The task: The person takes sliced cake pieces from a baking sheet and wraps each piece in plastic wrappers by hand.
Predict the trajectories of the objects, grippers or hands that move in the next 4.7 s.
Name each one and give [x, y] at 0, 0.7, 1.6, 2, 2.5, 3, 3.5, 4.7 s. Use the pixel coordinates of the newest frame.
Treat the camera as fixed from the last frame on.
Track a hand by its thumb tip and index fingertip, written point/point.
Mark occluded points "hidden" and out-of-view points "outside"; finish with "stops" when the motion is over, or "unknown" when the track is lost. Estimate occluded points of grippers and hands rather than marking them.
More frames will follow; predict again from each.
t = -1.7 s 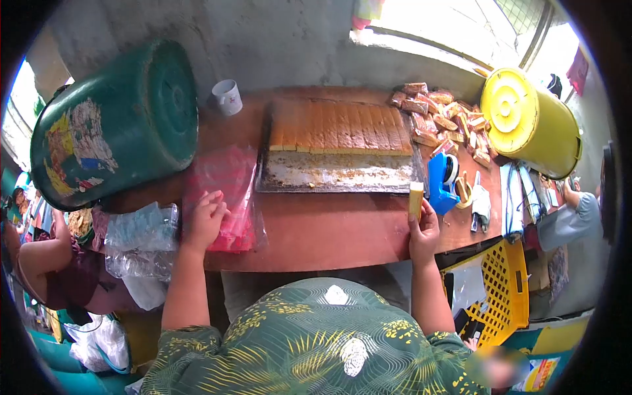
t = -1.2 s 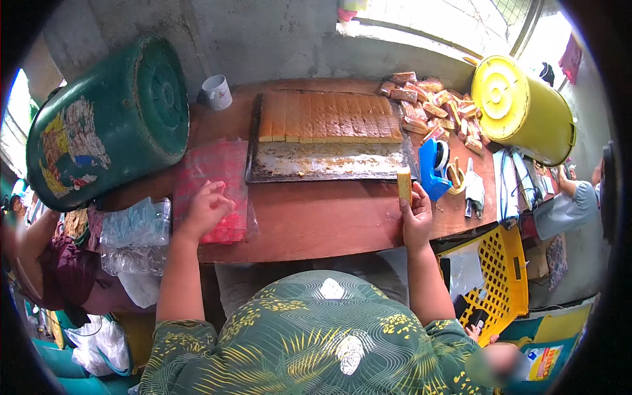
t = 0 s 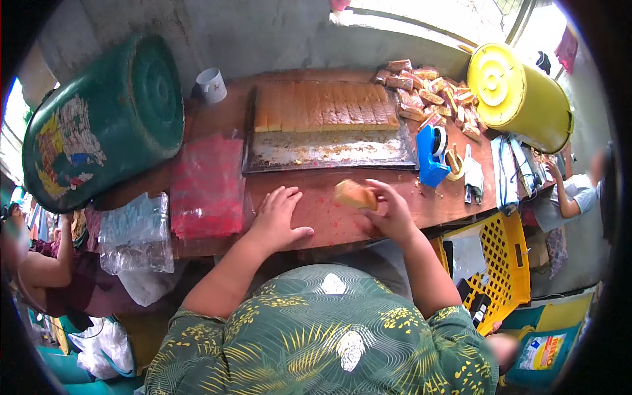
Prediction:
golden cake slice: [355, 196] [327, 208] [331, 209] [330, 211] [330, 214] [326, 217] [333, 197] [333, 216]
clear red-printed plastic wrapper: [321, 209] [327, 198] [333, 208] [331, 209] [330, 214] [327, 217] [332, 200] [332, 217]
left hand: [311, 231]/[301, 194] [314, 177]/[306, 149] [321, 212]/[329, 188] [299, 209]/[308, 206] [303, 214]/[295, 213] [299, 226]/[301, 221] [319, 198]/[317, 183] [336, 231]/[335, 198]
right hand: [364, 211]/[369, 180] [347, 253]/[340, 239] [342, 213]/[345, 207] [353, 206]/[351, 207] [354, 216]/[361, 212] [354, 227]/[351, 221] [341, 232]/[355, 200] [443, 178]/[447, 183]

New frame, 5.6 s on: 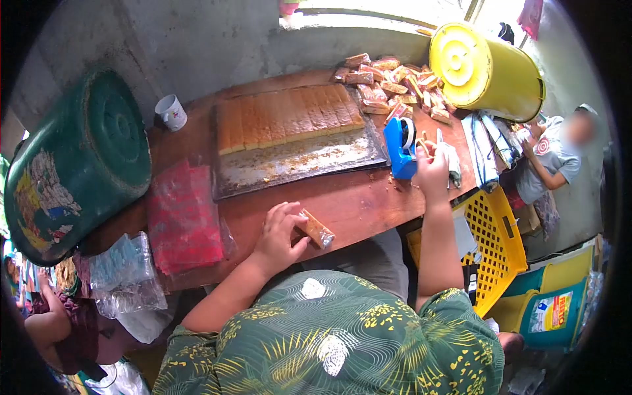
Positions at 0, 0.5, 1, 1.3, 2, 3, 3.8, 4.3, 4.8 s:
golden cake slice: [315, 228] [320, 232] [319, 235] [358, 209] [411, 59] stops
clear red-printed plastic wrapper: [315, 228] [320, 232] [319, 235] [358, 209] [411, 59] stops
thin strip of cake crust: hidden hidden hidden hidden hidden hidden [152, 112] [150, 96] [249, 305]
left hand: [305, 236]/[302, 218] [312, 247]/[303, 231] [308, 250]/[295, 232] [307, 248]/[301, 228] [161, 101]/[155, 98] [161, 107]/[156, 108] [148, 116]/[150, 124] [146, 112]/[149, 111] [191, 293]/[232, 286]
right hand: [419, 148]/[425, 145] [410, 174]/[414, 180] [327, 236]/[334, 221] [353, 221]/[355, 213] [351, 211]/[351, 206] stops

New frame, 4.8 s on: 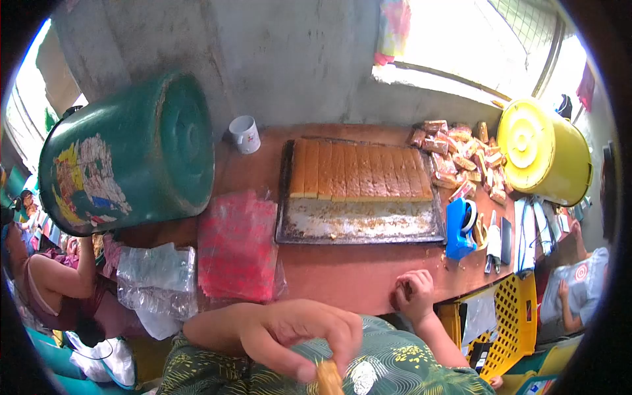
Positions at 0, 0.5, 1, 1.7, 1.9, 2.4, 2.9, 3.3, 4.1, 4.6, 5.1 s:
golden cake slice: [427, 188] [427, 188] [427, 188] [426, 185] [433, 181] [417, 215] [425, 260] [426, 260] [425, 259] [371, 262] [380, 262]
clear red-printed plastic wrapper: hidden hidden hidden [240, 247] [240, 247] [240, 247] [241, 246] [243, 242] [351, 276] [347, 280] [330, 275]
thin strip of cake crust: [329, 378] outside outside outside hidden hidden hidden hidden hidden hidden hidden
left hand: [303, 382]/[335, 375] [286, 362]/[299, 344] [249, 374]/[244, 373] [235, 286]/[228, 278] [261, 274]/[252, 263] [256, 266]/[247, 265] [246, 261]/[245, 262] [247, 261]/[245, 260] [368, 304]/[366, 285] [335, 273]/[329, 267] [308, 247]/[292, 258]
right hand: [400, 285]/[402, 281] [413, 260]/[417, 249] [418, 180]/[434, 176] [422, 180]/[433, 174] [436, 179]/[448, 173] [417, 221]/[426, 206] [420, 270]/[431, 255] [421, 269]/[434, 254] [420, 267]/[434, 252] [372, 270]/[379, 251] [378, 268]/[384, 251]

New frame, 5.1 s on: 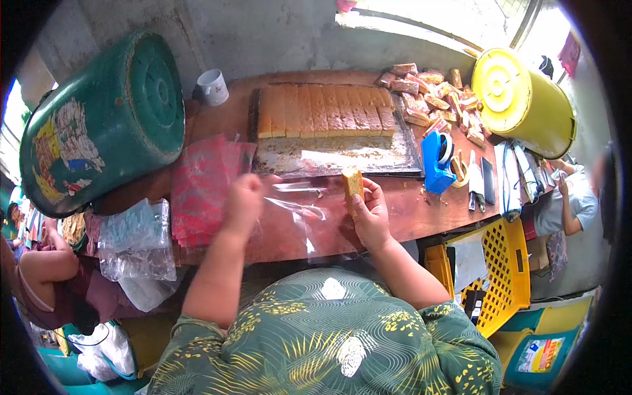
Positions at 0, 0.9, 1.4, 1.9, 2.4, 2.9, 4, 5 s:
golden cake slice: [354, 189] [330, 206] [333, 213] [333, 213] [334, 210] [333, 212] [332, 215] [352, 227]
clear red-printed plastic wrapper: [301, 205] [319, 214] [330, 201] [339, 202] [335, 209] [333, 210] [333, 215] [352, 227]
left hand: [276, 177]/[261, 193] [313, 250]/[302, 210] [316, 183]/[307, 160] [336, 201]/[341, 184] [327, 217]/[335, 187] [311, 213]/[315, 206] [308, 222]/[307, 213] [348, 250]/[351, 214]
right hand: [352, 196]/[357, 179] [339, 221]/[332, 191] [351, 259]/[344, 240] [350, 211]/[352, 205] [349, 214]/[349, 210] [349, 213]/[348, 210] [356, 226]/[355, 218] [446, 181]/[450, 175]

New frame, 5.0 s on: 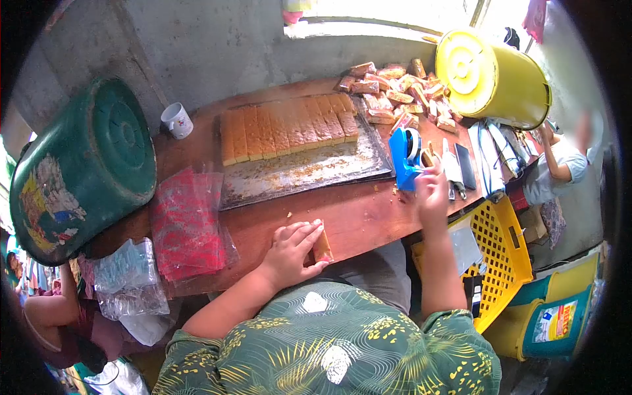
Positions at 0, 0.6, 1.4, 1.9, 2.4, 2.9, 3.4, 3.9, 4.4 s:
golden cake slice: [320, 243] [318, 243] [316, 241] [386, 110] hidden hidden hidden hidden hidden
golden cake slice: [350, 126] [350, 126] [350, 126] [350, 126] [350, 126] [354, 124] [299, 165] [392, 169] [316, 203]
clear red-printed plastic wrapper: [320, 243] [318, 243] [317, 241] [386, 110] hidden hidden hidden hidden hidden
clear red-printed plastic wrapper: hidden hidden hidden [185, 219] [185, 219] [185, 219] [188, 221] [219, 194] [284, 224]
left hand: [324, 263]/[321, 228] [324, 263]/[318, 230] [314, 224]/[313, 199] [212, 224]/[201, 218] [209, 227]/[199, 226] [205, 223]/[197, 224] [203, 223]/[199, 224] [243, 216]/[242, 218] [289, 256]/[283, 252]
right hand: [415, 178]/[419, 171] [422, 184]/[428, 191] [319, 253]/[316, 214] [309, 200]/[312, 173] [350, 183]/[357, 169] [360, 135]/[361, 112] [307, 184]/[308, 159] [390, 183]/[397, 165] [324, 218]/[320, 190]

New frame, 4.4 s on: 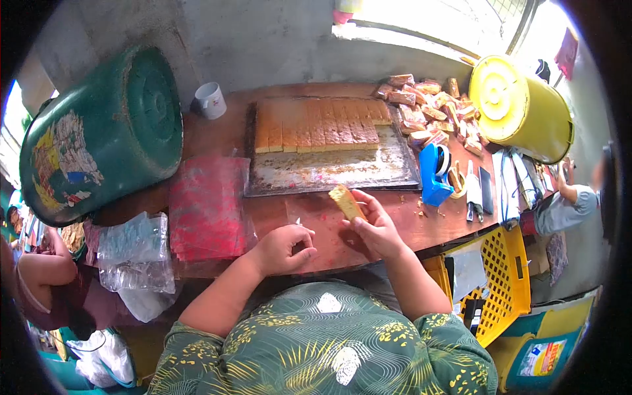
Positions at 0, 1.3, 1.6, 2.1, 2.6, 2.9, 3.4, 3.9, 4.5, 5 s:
golden cake slice: [348, 203] [328, 231] [328, 231] [334, 229] [329, 231] [326, 237] [329, 241] [333, 230] [342, 239] [342, 240]
clear red-printed plastic wrapper: [314, 219] [326, 218] [335, 216] [335, 227] [329, 229] [329, 236] [329, 240] [334, 230] [344, 239] [344, 239]
left hand: [312, 252]/[307, 247] [318, 197]/[318, 187] [338, 221]/[333, 208] [326, 235]/[330, 213] [307, 234]/[313, 227] [299, 238]/[294, 235] [301, 250]/[305, 247] [320, 236]/[318, 218] [341, 262]/[339, 222] [344, 261]/[341, 226]
right hand: [353, 219]/[352, 192] [346, 271]/[338, 266] [346, 227]/[350, 220] [345, 233]/[350, 227] [350, 231]/[346, 225] [357, 237]/[360, 233] [357, 251]/[351, 246] [343, 263]/[351, 232] [364, 254]/[359, 237] [447, 178]/[443, 186]

